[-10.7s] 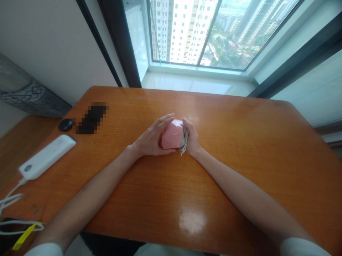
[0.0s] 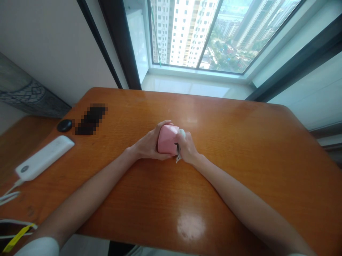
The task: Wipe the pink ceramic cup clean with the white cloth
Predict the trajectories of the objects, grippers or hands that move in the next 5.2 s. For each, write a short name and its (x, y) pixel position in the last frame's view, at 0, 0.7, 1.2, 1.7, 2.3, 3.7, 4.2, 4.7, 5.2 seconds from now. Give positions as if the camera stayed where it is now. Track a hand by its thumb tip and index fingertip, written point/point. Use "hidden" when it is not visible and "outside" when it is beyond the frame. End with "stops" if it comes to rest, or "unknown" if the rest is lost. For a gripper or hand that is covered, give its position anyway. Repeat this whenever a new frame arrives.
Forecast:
pink ceramic cup: (168, 140) (171, 138) (168, 135) (169, 133) (163, 138) (169, 132) (167, 134) (162, 137) (167, 133)
white cloth: (181, 136) (209, 115) (179, 124) (182, 121) (173, 129) (182, 120) (176, 126) (175, 129) (176, 125)
left hand: (171, 159)/(171, 122) (170, 151)/(174, 121) (173, 149)/(171, 119) (171, 146)/(168, 121) stops
right hand: (174, 129)/(174, 143) (208, 117)/(205, 109) (179, 131)/(174, 113) (182, 129)/(175, 112) (171, 143)/(164, 124) (182, 129)/(177, 112) (175, 137)/(171, 117) (171, 142)/(165, 123) (177, 136)/(170, 118)

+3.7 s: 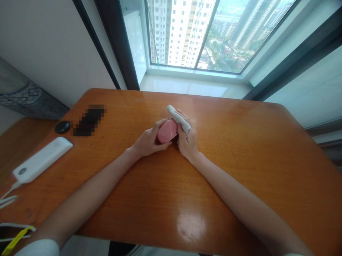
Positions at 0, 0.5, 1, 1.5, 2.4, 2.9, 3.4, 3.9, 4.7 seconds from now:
pink ceramic cup: (168, 132) (165, 134) (161, 137) (166, 133) (167, 131) (168, 131) (163, 135) (165, 133) (169, 130)
white cloth: (180, 119) (174, 126) (173, 128) (174, 125) (178, 121) (181, 120) (173, 127) (168, 133) hidden
left hand: (170, 143)/(167, 120) (170, 144)/(167, 123) (170, 145)/(167, 124) (170, 143)/(167, 123) (170, 142)/(166, 122) (170, 142)/(167, 121) (170, 143)/(167, 127) unknown
right hand: (180, 129)/(175, 112) (173, 137)/(169, 116) (169, 142)/(163, 123) (175, 136)/(167, 118) (179, 129)/(171, 114) (181, 128)/(175, 111) (169, 142)/(164, 121) (163, 153)/(154, 133) unknown

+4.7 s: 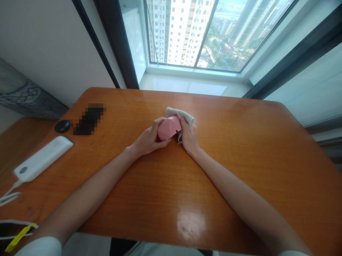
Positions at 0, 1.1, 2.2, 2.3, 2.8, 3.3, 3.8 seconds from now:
white cloth: hidden (176, 120) (169, 129) (170, 127) (177, 118) (181, 118) (178, 119)
left hand: (169, 140)/(166, 120) (169, 138)/(163, 123) (168, 137)/(163, 127) (168, 136)/(163, 127) (169, 136)/(163, 122) stops

